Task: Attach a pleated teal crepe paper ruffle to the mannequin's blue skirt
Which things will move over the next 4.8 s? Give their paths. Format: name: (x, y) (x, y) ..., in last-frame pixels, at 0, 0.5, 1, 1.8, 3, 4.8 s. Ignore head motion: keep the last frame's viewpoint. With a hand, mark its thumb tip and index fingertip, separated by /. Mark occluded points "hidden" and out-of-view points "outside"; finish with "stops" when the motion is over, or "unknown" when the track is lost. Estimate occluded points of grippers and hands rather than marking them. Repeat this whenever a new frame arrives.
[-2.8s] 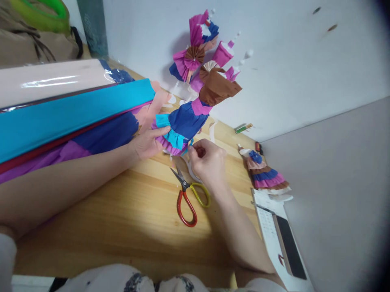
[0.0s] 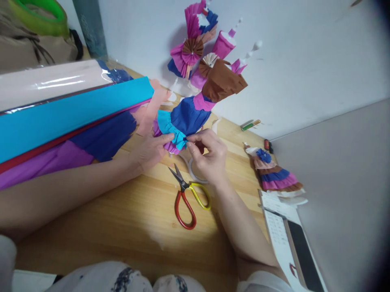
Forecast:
left hand: (180, 134)/(172, 133) (178, 133)/(172, 128) (183, 131)/(172, 129) (183, 131)/(175, 126) stops
right hand: (188, 141)/(185, 144) (190, 142)/(189, 144) (190, 142)/(184, 147) (188, 144)/(178, 139) (185, 139)/(183, 142) (185, 137)/(183, 144)

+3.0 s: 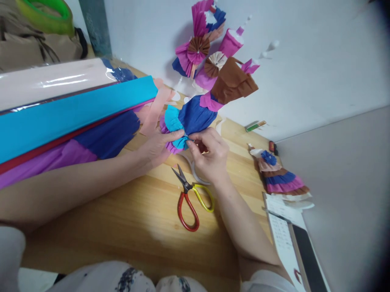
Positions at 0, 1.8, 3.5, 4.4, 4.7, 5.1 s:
small mannequin in brown bodice and blue paper skirt: (205, 107) (203, 107) (197, 104) (204, 108) (208, 110) (209, 113)
right hand: (190, 140)/(187, 142) (189, 138)/(187, 145) (199, 88)/(196, 85) (200, 90)/(203, 85) (217, 120)/(215, 119) (190, 135)/(188, 140)

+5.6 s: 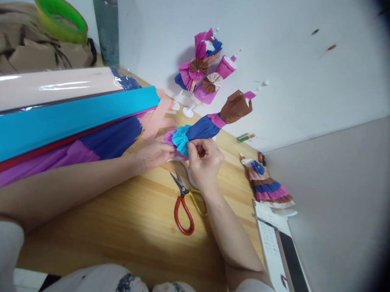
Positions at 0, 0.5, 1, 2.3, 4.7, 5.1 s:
left hand: (179, 150)/(185, 138) (177, 139)/(186, 134) (179, 134)/(186, 130) (182, 131)/(189, 132) (187, 139)/(185, 135) unknown
right hand: (192, 143)/(189, 149) (192, 144)/(189, 149) (193, 149)/(190, 148) (194, 151)/(187, 149) stops

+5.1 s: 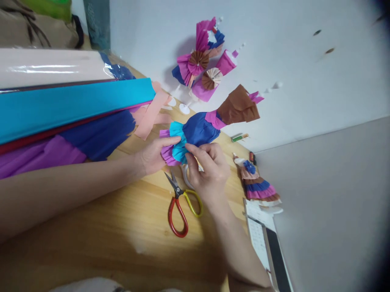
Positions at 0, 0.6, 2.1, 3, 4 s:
right hand: (190, 152)/(183, 148) (187, 152)/(178, 146) (178, 156)/(188, 160) (192, 155)/(188, 161) (191, 152)/(190, 158)

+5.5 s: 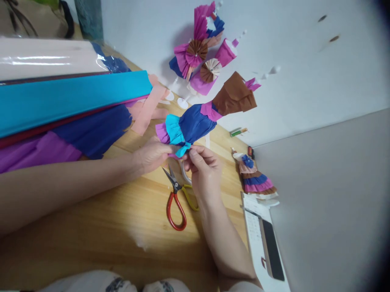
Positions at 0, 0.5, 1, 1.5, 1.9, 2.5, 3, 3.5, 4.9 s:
left hand: (190, 151)/(185, 144) (191, 151)/(192, 135) (191, 151)/(185, 138) (189, 152)/(181, 143) (191, 151)/(182, 143) unknown
right hand: (188, 149)/(187, 151) (188, 156)/(186, 151) (184, 163)/(180, 147) (182, 162)/(181, 144) (186, 162)/(185, 144) (187, 160)/(186, 142) (197, 153)/(197, 144) (196, 153)/(194, 145) (216, 108)/(213, 93)

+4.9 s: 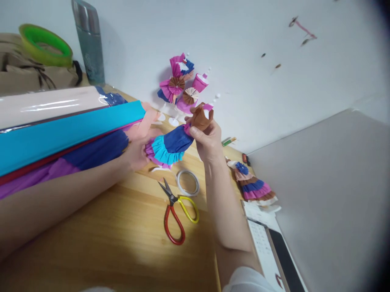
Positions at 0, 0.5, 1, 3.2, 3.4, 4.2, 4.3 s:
pleated teal crepe paper ruffle: (165, 152) (165, 152) (166, 152) (170, 150) (171, 151) (180, 151) (179, 151)
right hand: (189, 128)/(190, 116) (184, 125)/(189, 116) (187, 129)/(191, 122) (188, 150)/(188, 139) (181, 153)/(184, 136) (186, 150)/(187, 137) (185, 151)/(187, 138)

